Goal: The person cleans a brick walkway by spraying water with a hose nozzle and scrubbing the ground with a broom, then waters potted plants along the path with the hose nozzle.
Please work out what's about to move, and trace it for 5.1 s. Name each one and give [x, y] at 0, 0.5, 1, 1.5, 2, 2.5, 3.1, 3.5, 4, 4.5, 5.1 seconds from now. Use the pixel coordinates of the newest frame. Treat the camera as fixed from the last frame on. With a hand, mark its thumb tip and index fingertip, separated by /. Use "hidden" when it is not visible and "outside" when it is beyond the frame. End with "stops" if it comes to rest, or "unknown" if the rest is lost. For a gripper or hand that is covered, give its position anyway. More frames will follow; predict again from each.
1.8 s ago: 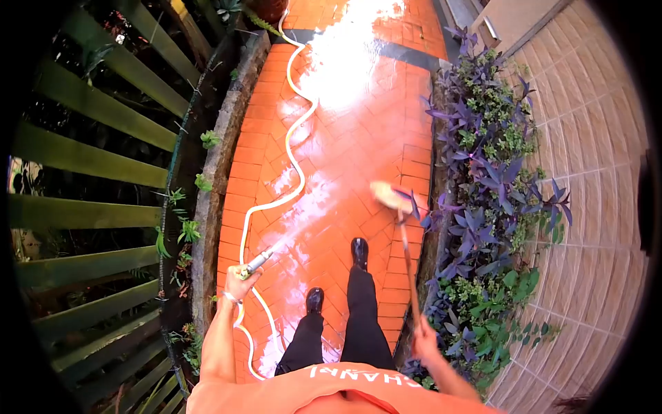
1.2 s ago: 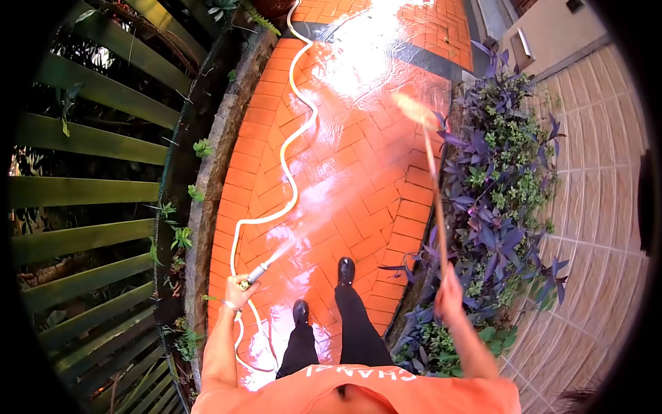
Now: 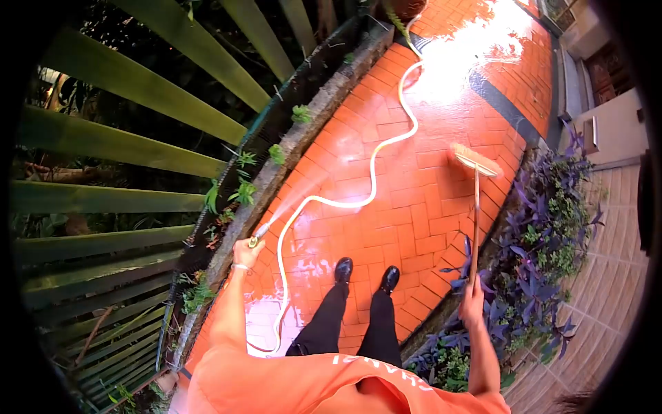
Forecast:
garden hose spray nozzle: [258, 235] [256, 235] [247, 236] [234, 240] [231, 246] [228, 263] [231, 281] [232, 259] [256, 220] [277, 180] [309, 174]
wooden-handled broom: [477, 223] [412, 206] [395, 235] [399, 251] [399, 238] [394, 239] [397, 240] [400, 240] [400, 241] [416, 223] [439, 153]
left hand: [260, 242]/[255, 251] [261, 241]/[256, 251] [251, 242]/[247, 245] [239, 246]/[235, 251] [234, 252]/[230, 256] [234, 271]/[233, 275] [236, 287]/[236, 290] [239, 261]/[239, 274] [262, 225]/[260, 233] [287, 182]/[285, 196] [318, 177]/[314, 193]
right hand: [469, 286]/[470, 276] [421, 269]/[423, 259] [403, 307]/[408, 296] [408, 330]/[416, 313] [410, 314]/[409, 308] [409, 308]/[406, 311] [412, 305]/[410, 306] [413, 304]/[412, 306] [412, 310]/[409, 310] [424, 297]/[423, 300] [448, 209]/[445, 207]

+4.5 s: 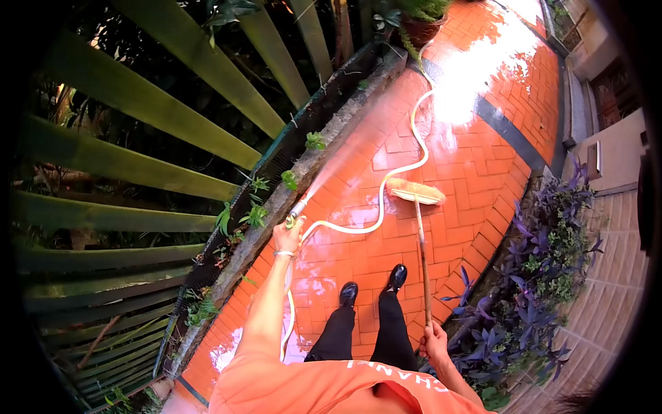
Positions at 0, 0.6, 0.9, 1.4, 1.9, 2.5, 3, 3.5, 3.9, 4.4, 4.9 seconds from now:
garden hose spray nozzle: [294, 214] [325, 210] [326, 220] [326, 227] [393, 233] [383, 233] [381, 225] [380, 227] [391, 228] [388, 227] [368, 249]
wooden-handled broom: [423, 259] [448, 191] [448, 282] [478, 259] [492, 266] [480, 296] [504, 276] [517, 220] [482, 285] [483, 308] [438, 332]
left hand: [304, 217]/[301, 230] [333, 213]/[329, 228] [332, 227]/[325, 238] [331, 236]/[323, 245] [397, 246]/[387, 251] [384, 244]/[376, 247] [384, 237]/[376, 242] [384, 236]/[376, 241] [393, 238]/[384, 241] [389, 238]/[379, 241] [366, 257]/[356, 261]
right hand: [427, 327]/[426, 330] [454, 245]/[450, 243] [447, 353]/[445, 346] [463, 329]/[469, 318] [478, 311]/[479, 306] [462, 354]/[462, 349] [485, 349]/[489, 340] [513, 261]/[509, 257] [468, 339]/[468, 333] [451, 380]/[457, 371] [391, 376]/[403, 369]

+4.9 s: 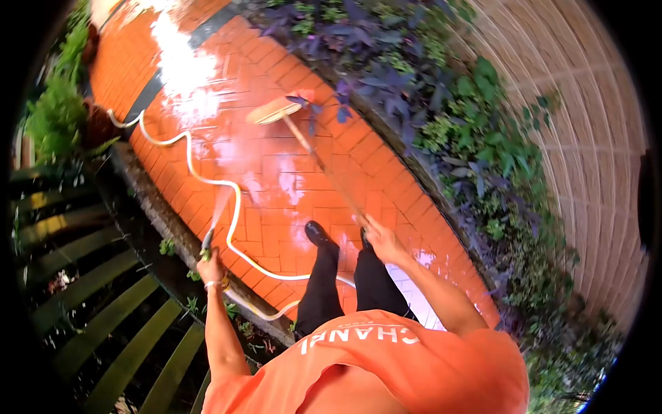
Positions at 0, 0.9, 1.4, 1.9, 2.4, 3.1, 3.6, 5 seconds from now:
garden hose spray nozzle: [207, 245] [311, 273] [342, 275] [393, 341] [426, 364] [442, 374] [450, 371] [404, 371]
wooden-handled broom: [323, 168] [444, 262] [458, 278] [484, 302] [481, 328] [490, 351] [492, 321] [425, 300]
left hand: [216, 247]/[217, 258] [318, 277]/[312, 288] [346, 279]/[343, 289] [398, 345]/[388, 351] [430, 367]/[421, 369] [441, 379]/[436, 379] [454, 373]/[447, 374] [410, 369]/[407, 371]
right hand: [370, 234]/[368, 216] [466, 331]/[465, 325] [464, 327]/[464, 325] [494, 334]/[493, 336] [494, 348]/[493, 348] [504, 375]/[503, 375] [498, 335]/[496, 334] [460, 309]/[454, 305]

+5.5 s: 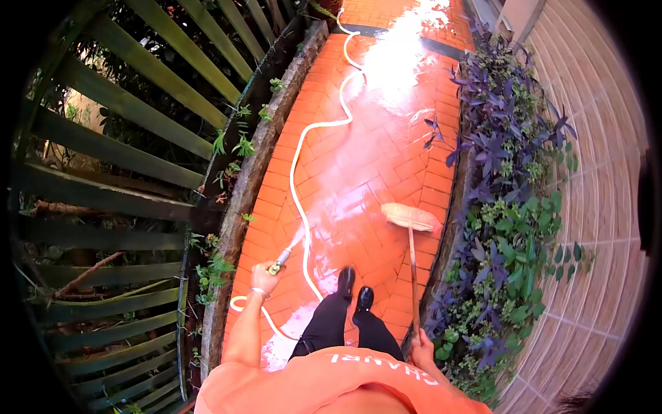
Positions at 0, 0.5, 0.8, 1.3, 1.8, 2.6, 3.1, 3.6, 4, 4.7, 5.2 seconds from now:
garden hose spray nozzle: [279, 261] [282, 174] [314, 138] [337, 93] [345, 65] [289, 68] [285, 66] [290, 62] [299, 49] stops
wooden-handled broom: [414, 276] [435, 181] [433, 156] [456, 78] [448, 51] [407, 35] [379, 26] [364, 20] [350, 26] [342, 9] [340, 10]
left hand: [284, 270]/[278, 273] [286, 180]/[281, 184] [317, 143]/[313, 145] [342, 96]/[337, 100] [350, 68]/[347, 70] [293, 70]/[290, 74] [289, 67]/[289, 71] [296, 62]/[294, 68] [304, 49]/[302, 54] [302, 48]/[299, 53] [301, 52]/[298, 58]
right hand: [414, 339]/[416, 328] [444, 252]/[448, 242] [442, 200]/[445, 194] [476, 115]/[475, 113] [460, 65]/[456, 68] [427, 54]/[428, 51] [398, 41]/[399, 42] [384, 30]/[384, 31] [381, 33]/[377, 33] [362, 18]/[358, 13] [361, 17]/[358, 14]

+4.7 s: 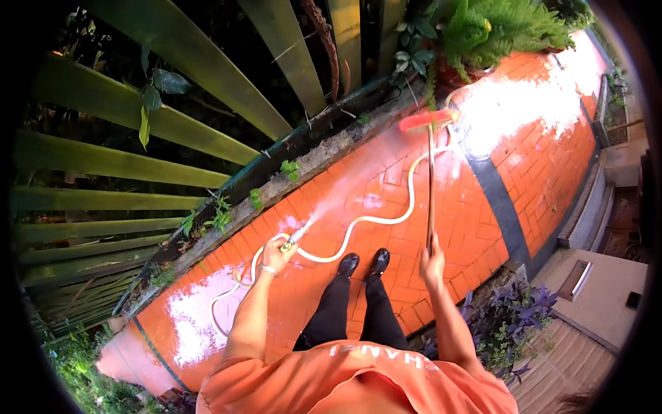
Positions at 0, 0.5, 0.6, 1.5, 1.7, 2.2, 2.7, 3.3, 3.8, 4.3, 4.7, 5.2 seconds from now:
garden hose spray nozzle: [293, 239] [292, 235] [289, 236] [342, 215] [375, 194] [449, 141] [470, 134] [487, 114] [506, 109] [501, 99] [495, 99] [496, 99]
wooden-handled broom: [431, 186] [427, 187] [427, 201] [457, 249] [493, 202] [496, 206] [498, 208] [521, 183] [530, 184] stops
left hand: [297, 246]/[290, 248] [296, 243]/[288, 246] [295, 243]/[287, 246] [347, 221]/[335, 226] [381, 202]/[367, 209] [455, 150]/[444, 158] [474, 142]/[463, 148] [492, 122]/[483, 126] [509, 115]/[502, 120] [507, 107]/[497, 111] [501, 107]/[490, 110] [502, 106]/[491, 110]
right hand: [428, 247]/[436, 229] [426, 249]/[433, 229] [427, 274]/[434, 254] [443, 291]/[448, 280] [482, 244]/[485, 235] [486, 254]/[489, 244] [492, 262]/[499, 250] [514, 234]/[514, 226] [528, 238]/[526, 229] stops

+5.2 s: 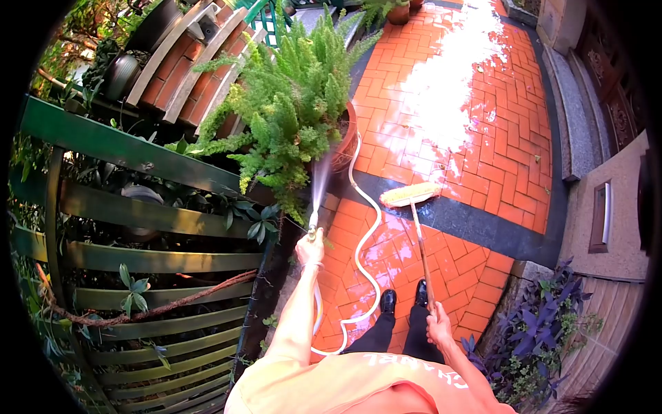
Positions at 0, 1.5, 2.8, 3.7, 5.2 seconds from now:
garden hose spray nozzle: [312, 227] [313, 223] [305, 227] [333, 224] hidden
wooden-handled broom: [422, 254] [422, 253] [410, 254] [443, 232] [482, 214]
left hand: [321, 229]/[317, 239] [321, 226]/[316, 237] [312, 232]/[309, 242] [342, 227]/[337, 241] unknown
right hand: [429, 319]/[437, 302] [427, 319]/[434, 304] [421, 317]/[424, 301] [460, 286]/[460, 270] [504, 229]/[503, 227]

